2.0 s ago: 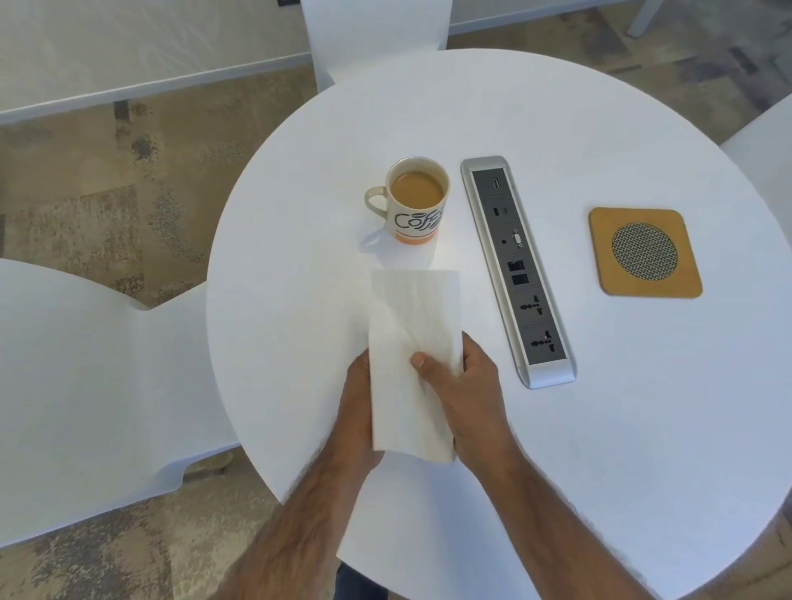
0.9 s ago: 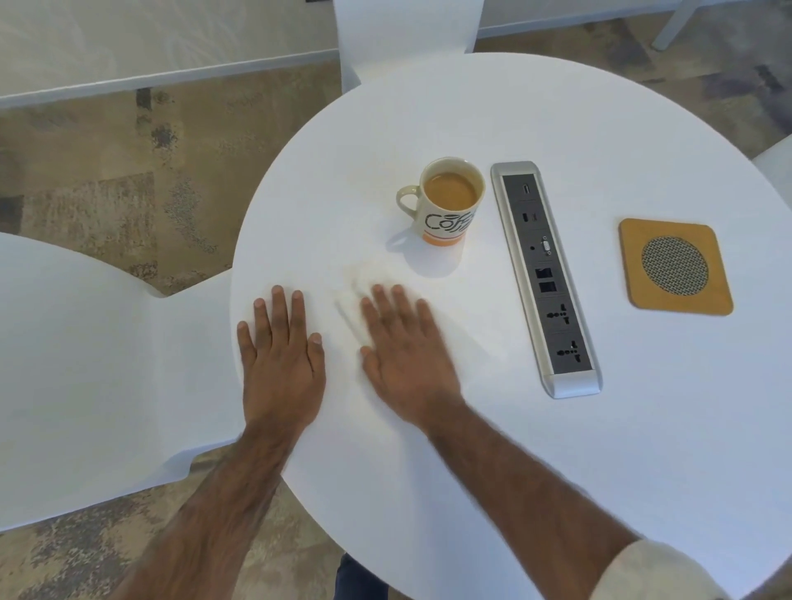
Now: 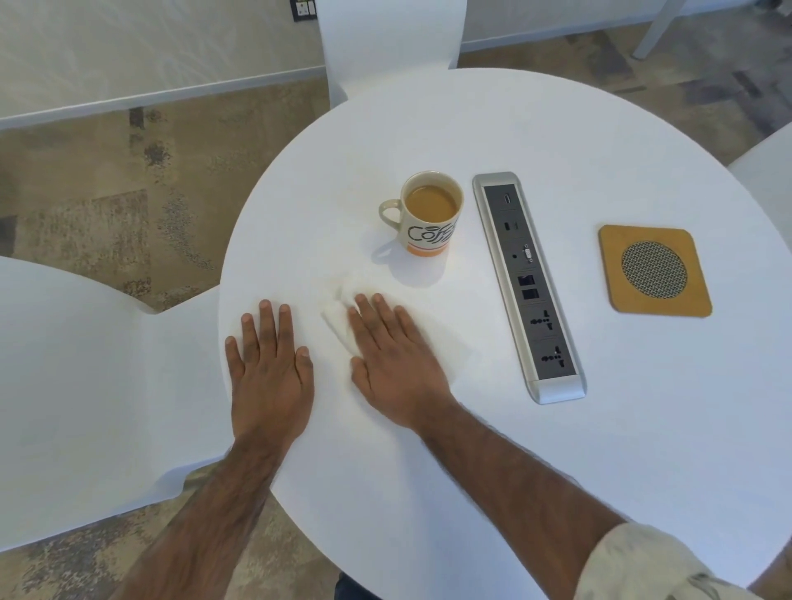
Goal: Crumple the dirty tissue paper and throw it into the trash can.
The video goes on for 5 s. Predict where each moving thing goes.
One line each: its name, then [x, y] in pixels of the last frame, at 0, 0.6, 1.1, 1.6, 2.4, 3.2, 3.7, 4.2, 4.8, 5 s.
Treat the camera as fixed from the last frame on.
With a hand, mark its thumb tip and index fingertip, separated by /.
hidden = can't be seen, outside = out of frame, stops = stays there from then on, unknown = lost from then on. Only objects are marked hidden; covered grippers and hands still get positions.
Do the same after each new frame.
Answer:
white tissue paper: [396, 339] [445, 314] [385, 458] [485, 347] [455, 444] [591, 456] outside [695, 564] [624, 535] [625, 536]
left hand: [295, 351]/[276, 310] [297, 351]/[278, 313] [297, 351]/[279, 313] [296, 351]/[276, 312] [385, 382]/[366, 334] [685, 445]/[695, 419] outside outside [649, 531]/[630, 543] [656, 546]/[642, 562]
right hand: [362, 356]/[363, 311] [403, 324]/[425, 285] [366, 491]/[364, 433] [454, 362]/[470, 320] [433, 471]/[438, 415] [660, 459]/[665, 458] outside outside [657, 593]/[646, 572] outside/[646, 598]

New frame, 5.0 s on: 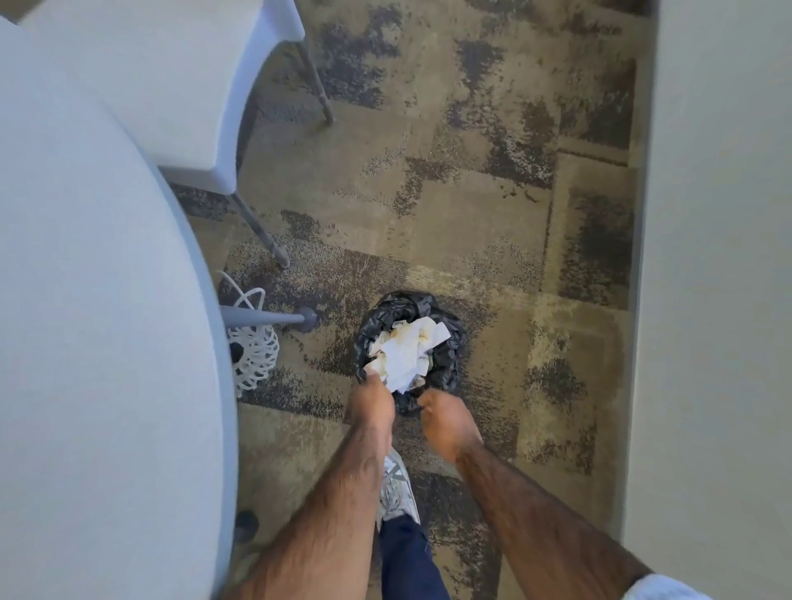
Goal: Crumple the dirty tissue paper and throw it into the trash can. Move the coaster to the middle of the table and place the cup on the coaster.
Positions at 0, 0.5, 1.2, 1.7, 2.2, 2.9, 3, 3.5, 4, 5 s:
left hand: [374, 373]/[389, 391] outside/[52, 575] outside outside outside outside outside outside outside outside
right hand: [437, 415]/[421, 408] [341, 331]/[336, 328] outside outside outside outside outside outside outside outside

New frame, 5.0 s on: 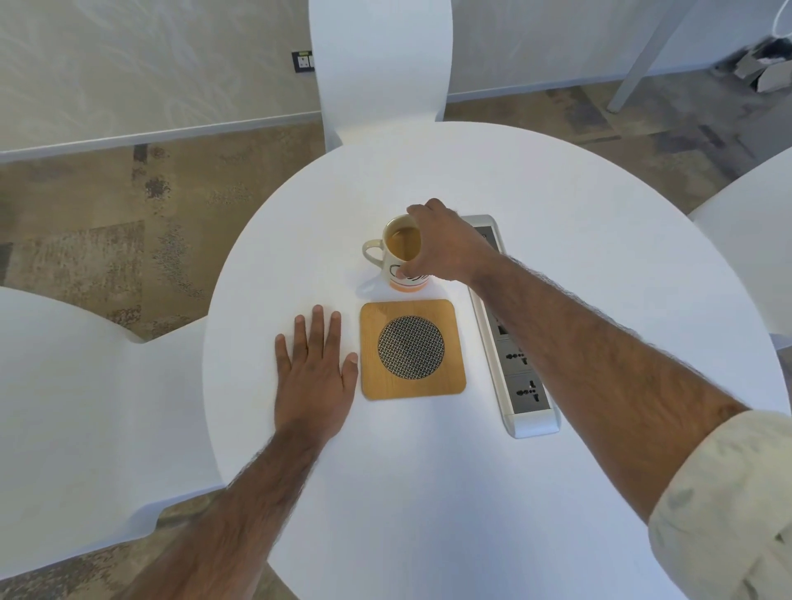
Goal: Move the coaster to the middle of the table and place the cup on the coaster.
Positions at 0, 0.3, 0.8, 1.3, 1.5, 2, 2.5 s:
printed coffee cup: [406, 254] [406, 254] [410, 253] [418, 267] [418, 296] [415, 329] [414, 324]
left hand: [345, 355]/[329, 318] [358, 284]/[346, 255] [371, 249]/[377, 247] [371, 267]/[380, 263] [371, 295]/[380, 291] [375, 329]/[382, 324] [372, 324]/[382, 322]
right hand: [399, 276]/[411, 224] [411, 281]/[424, 210] [411, 283]/[421, 236] [418, 305]/[428, 248] [418, 335]/[428, 274] [413, 367]/[423, 304] [414, 361]/[424, 301]

